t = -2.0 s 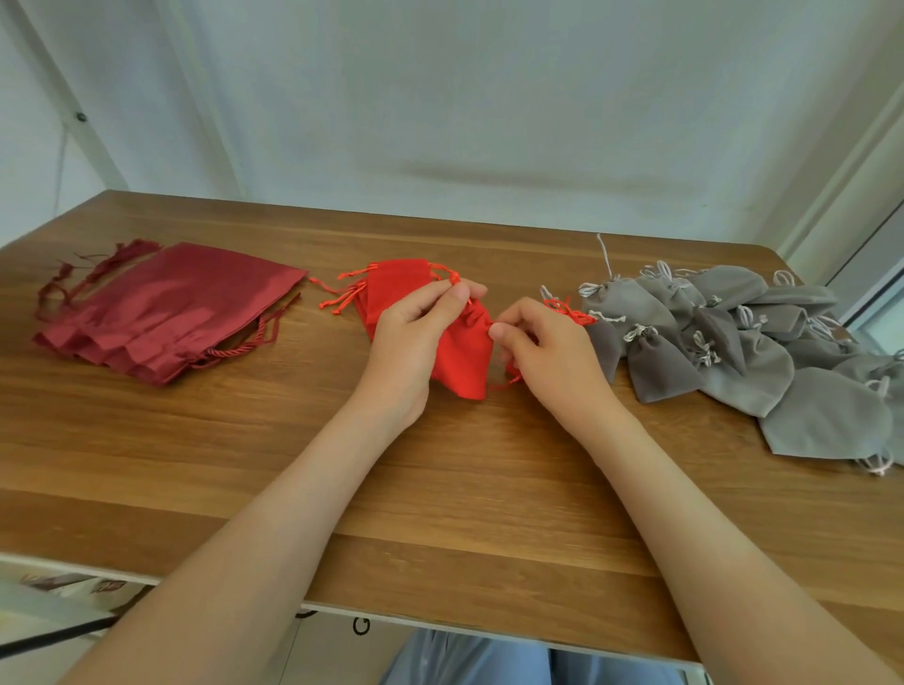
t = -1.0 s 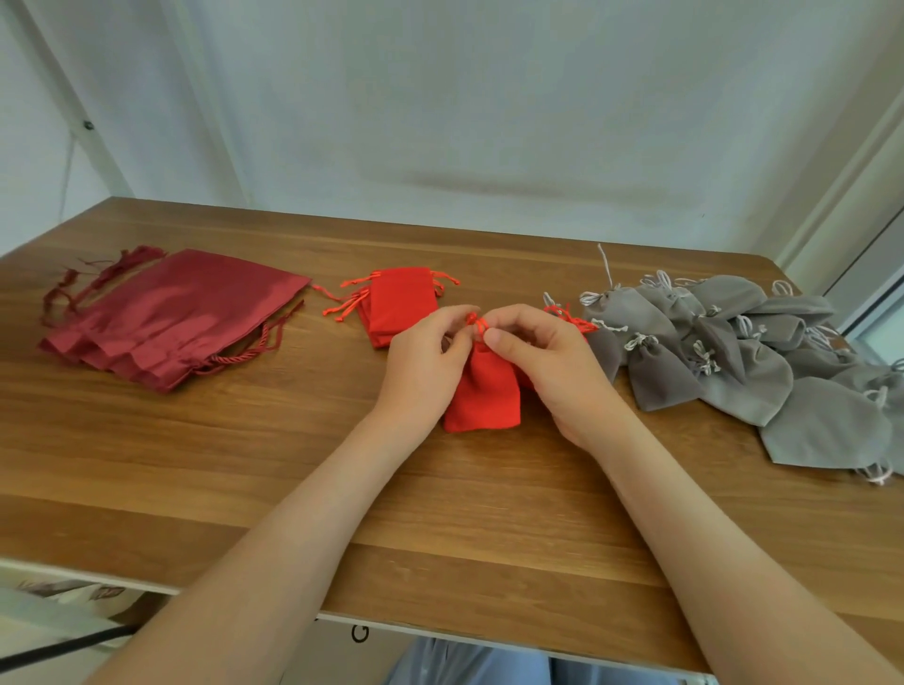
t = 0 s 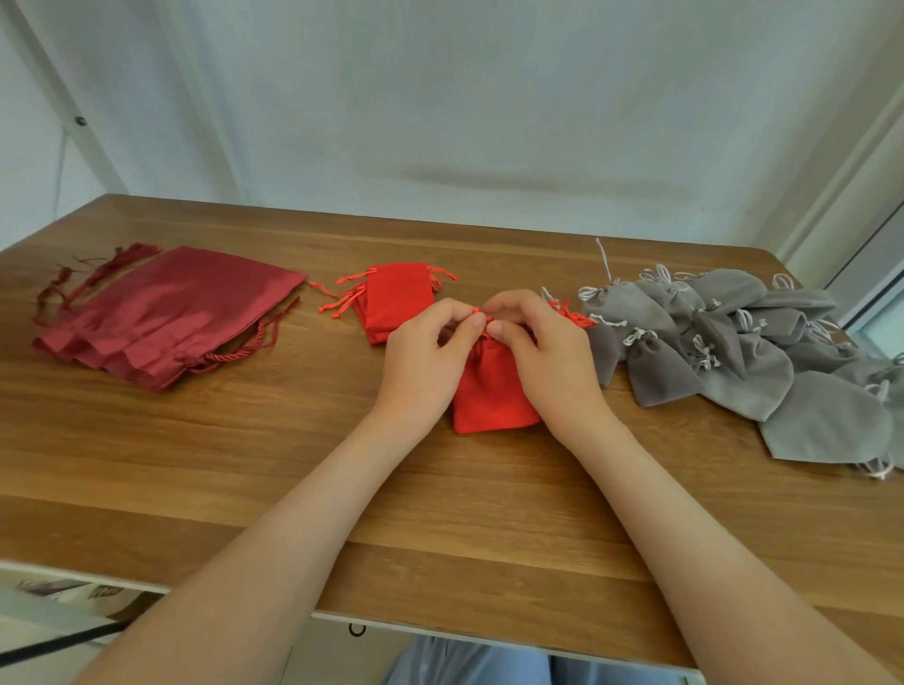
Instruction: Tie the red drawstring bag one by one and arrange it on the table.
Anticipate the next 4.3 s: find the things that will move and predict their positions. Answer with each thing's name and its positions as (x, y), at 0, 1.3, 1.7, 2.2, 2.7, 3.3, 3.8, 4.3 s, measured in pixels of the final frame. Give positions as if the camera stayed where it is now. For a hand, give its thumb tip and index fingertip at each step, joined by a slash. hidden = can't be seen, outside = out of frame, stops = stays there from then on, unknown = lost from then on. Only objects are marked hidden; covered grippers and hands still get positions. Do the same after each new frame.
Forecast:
small red drawstring bag: (492, 388) (484, 392) (498, 393) (502, 380) (496, 395) (482, 412) (492, 420) (497, 393)
left hand: (479, 317)/(489, 323) (476, 322)/(485, 320) (481, 319)/(497, 319) (478, 316)/(486, 304) (476, 308)/(484, 325) (479, 316)/(487, 318) (470, 302)/(467, 298) (482, 320)/(488, 327)
right hand: (494, 325)/(482, 310) (481, 340)/(479, 333) (490, 334)/(485, 348) (510, 312)/(505, 326) (514, 286)/(494, 315) (482, 328)/(484, 338) (470, 349)/(467, 343) (491, 326)/(485, 306)

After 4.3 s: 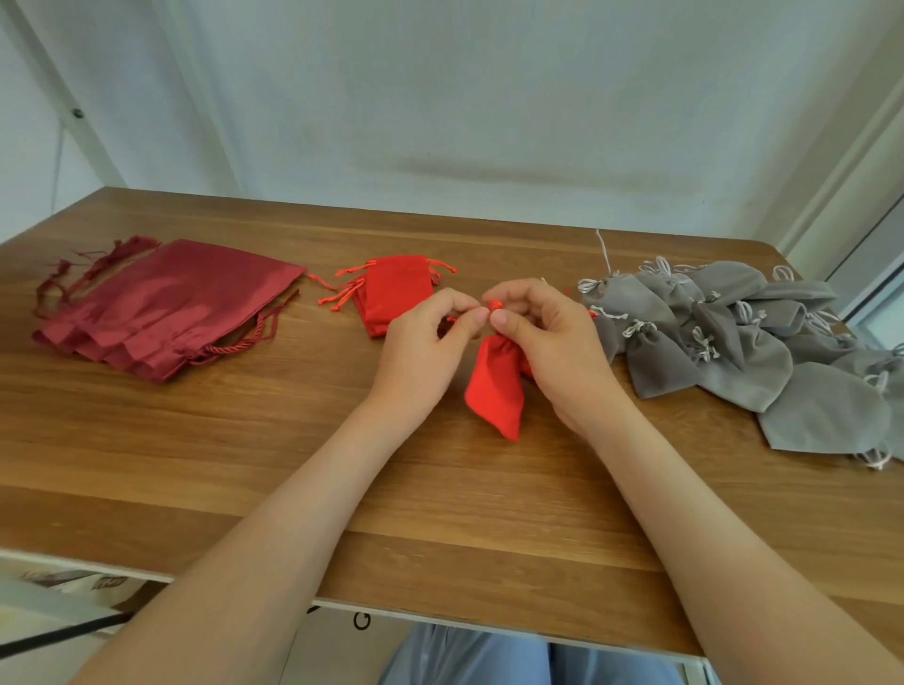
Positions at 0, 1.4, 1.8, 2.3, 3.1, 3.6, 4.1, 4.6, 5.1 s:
small red drawstring bag: (496, 384) (502, 396) (465, 355) (469, 357) (476, 376) (479, 375) (480, 385) (477, 377) (485, 384)
left hand: (481, 312)/(487, 318) (507, 325)/(506, 333) (462, 288)/(483, 290) (467, 280)/(485, 284) (469, 302)/(462, 293) (469, 305)/(479, 306) (474, 312)/(476, 324) (468, 301)/(489, 310) (479, 306)/(495, 312)
right hand: (489, 317)/(484, 297) (495, 312)/(500, 312) (485, 324)/(475, 318) (493, 315)/(479, 329) (489, 318)/(479, 319) (482, 323)/(496, 296) (485, 331)/(492, 303) (484, 331)/(476, 323) (505, 327)/(486, 323)

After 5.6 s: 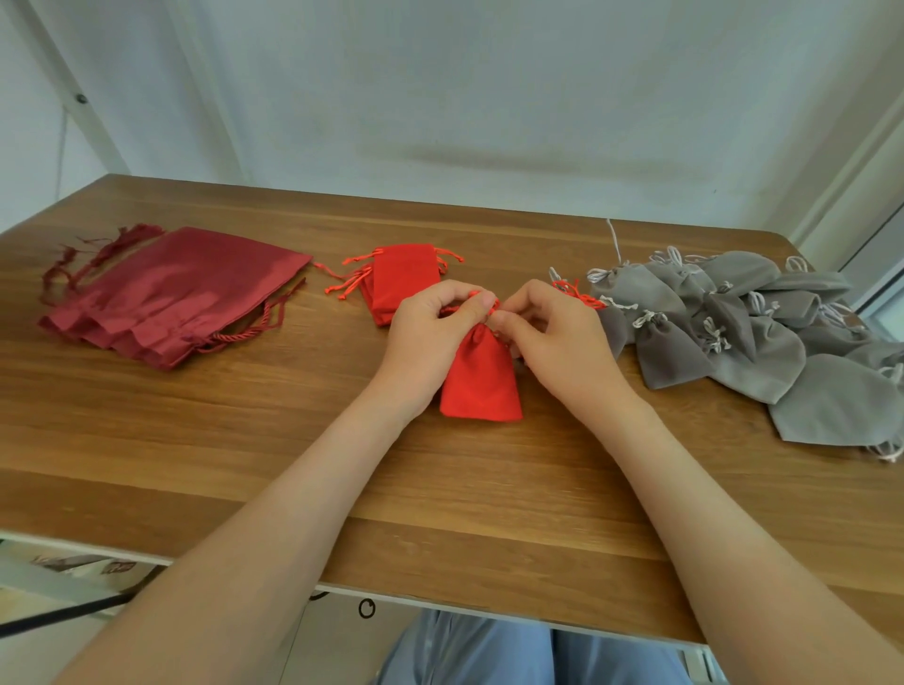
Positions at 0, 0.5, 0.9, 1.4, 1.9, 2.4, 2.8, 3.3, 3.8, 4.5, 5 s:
small red drawstring bag: (482, 376) (481, 375) (487, 371) (489, 365) (486, 371) (507, 379) (514, 377) (506, 375) (508, 370) (498, 354) (513, 358)
left hand: (490, 296)/(498, 301) (478, 289)/(486, 299) (480, 289)/(491, 306) (481, 289)/(498, 295) (484, 287)/(501, 292) (505, 313)/(516, 313) (498, 319)/(495, 293) (483, 315)/(479, 312) (500, 302)/(506, 303) (491, 301)/(492, 298) (490, 299)/(489, 302)
right hand: (493, 315)/(498, 324) (471, 322)/(486, 316) (482, 320)/(487, 322) (503, 310)/(500, 315) (507, 317)/(502, 315) (513, 317)/(504, 322) (515, 319)/(501, 323) (509, 315)/(492, 319) (505, 317)/(500, 320) (506, 318)/(507, 322) (518, 300)/(514, 314)

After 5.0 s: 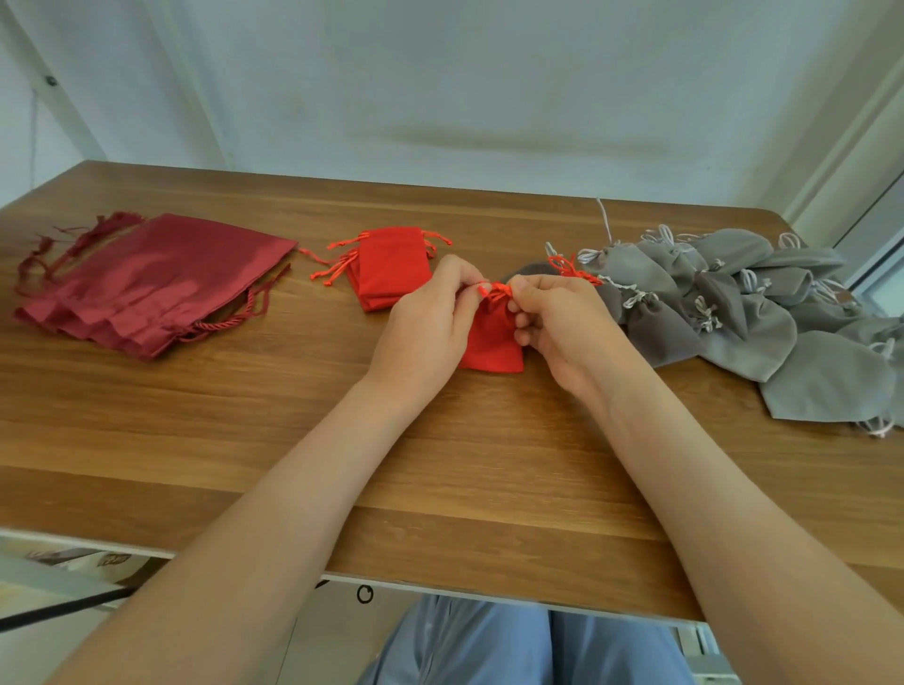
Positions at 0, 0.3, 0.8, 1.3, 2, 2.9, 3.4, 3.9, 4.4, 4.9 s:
small red drawstring bag: (493, 338) (492, 332) (519, 324) (505, 286) stops
small red drawstring bag: (391, 261) (391, 261) (391, 261) (390, 249) (488, 249) (519, 347) (506, 323) (491, 320) (510, 351) (510, 362)
left hand: (477, 282)/(477, 285) (474, 282)/(472, 294) (476, 282)/(474, 301) (411, 284)/(400, 255) (464, 266)/(475, 255) (483, 319)/(470, 317) (458, 283)/(451, 311) (424, 261)/(428, 295) (457, 266)/(459, 288) (444, 258)/(443, 273)
right hand: (507, 282)/(502, 296) (530, 279)/(519, 289) (557, 267)/(542, 278) (581, 259)/(575, 243) (525, 224)/(519, 217) (524, 293)/(523, 296) (540, 267)/(533, 270) (586, 270)/(560, 262) (470, 303)/(471, 292) (480, 301)/(484, 309)

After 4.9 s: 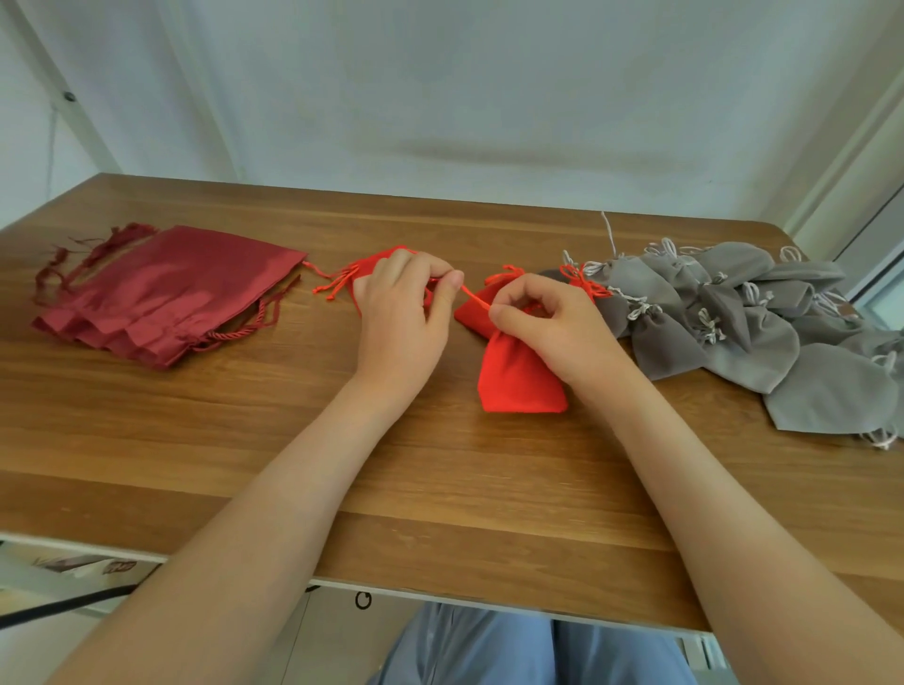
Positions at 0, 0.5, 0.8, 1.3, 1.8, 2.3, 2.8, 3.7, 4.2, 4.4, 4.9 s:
small red drawstring bag: (518, 373) (504, 363) (494, 357) (484, 351) (481, 345) (486, 370) (473, 368) (482, 362) (465, 331) (473, 346) (488, 342)
left hand: (453, 271)/(452, 285) (461, 275)/(462, 285) (467, 279)/(476, 293) (477, 279)/(491, 303) (464, 267)/(457, 312) (488, 302)/(484, 300) (488, 304)/(492, 309) (493, 308)/(480, 316) (459, 268)/(477, 266) (480, 278)/(496, 283) (463, 275)/(480, 279)
right hand: (487, 312)/(491, 320) (484, 298)/(486, 300) (488, 291)/(480, 286) (487, 289)/(483, 275) (475, 315)/(481, 316) (494, 306)/(494, 307) (492, 292)/(495, 294) (492, 301)/(498, 304) (511, 308)/(494, 303) (499, 315)/(492, 322) (525, 269)/(525, 287)

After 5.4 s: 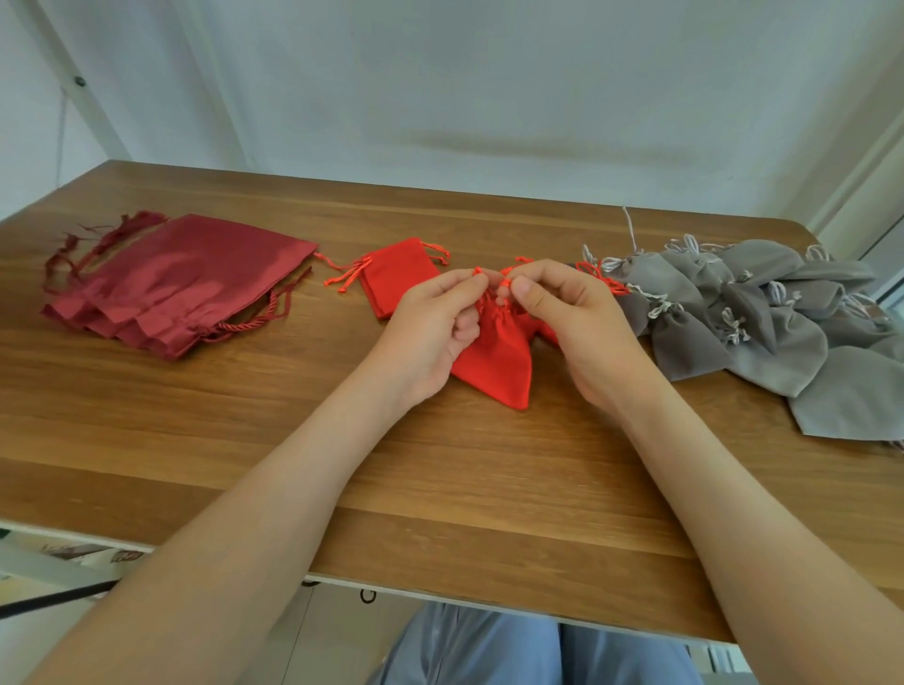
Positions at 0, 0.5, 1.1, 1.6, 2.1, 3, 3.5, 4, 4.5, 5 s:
small red drawstring bag: (497, 354) (480, 358) (507, 355) (495, 356) (517, 359) (492, 364) (495, 360) (500, 357) (503, 362) (512, 353)
left hand: (486, 280)/(503, 280) (484, 278)/(482, 270) (491, 291)/(512, 289) (496, 279)/(504, 283) (500, 288)/(501, 300) (488, 275)/(510, 278) (489, 277)/(510, 277) (491, 281)/(511, 277) (492, 288)/(514, 285) (500, 285)/(520, 280)
right hand: (509, 283)/(499, 291) (511, 281)/(508, 293) (513, 295)/(492, 284) (513, 290)/(503, 279) (522, 283)/(515, 289) (502, 306)/(499, 310) (502, 292)/(502, 299) (507, 292)/(509, 284) (509, 295)/(499, 288) (523, 288)/(563, 262)

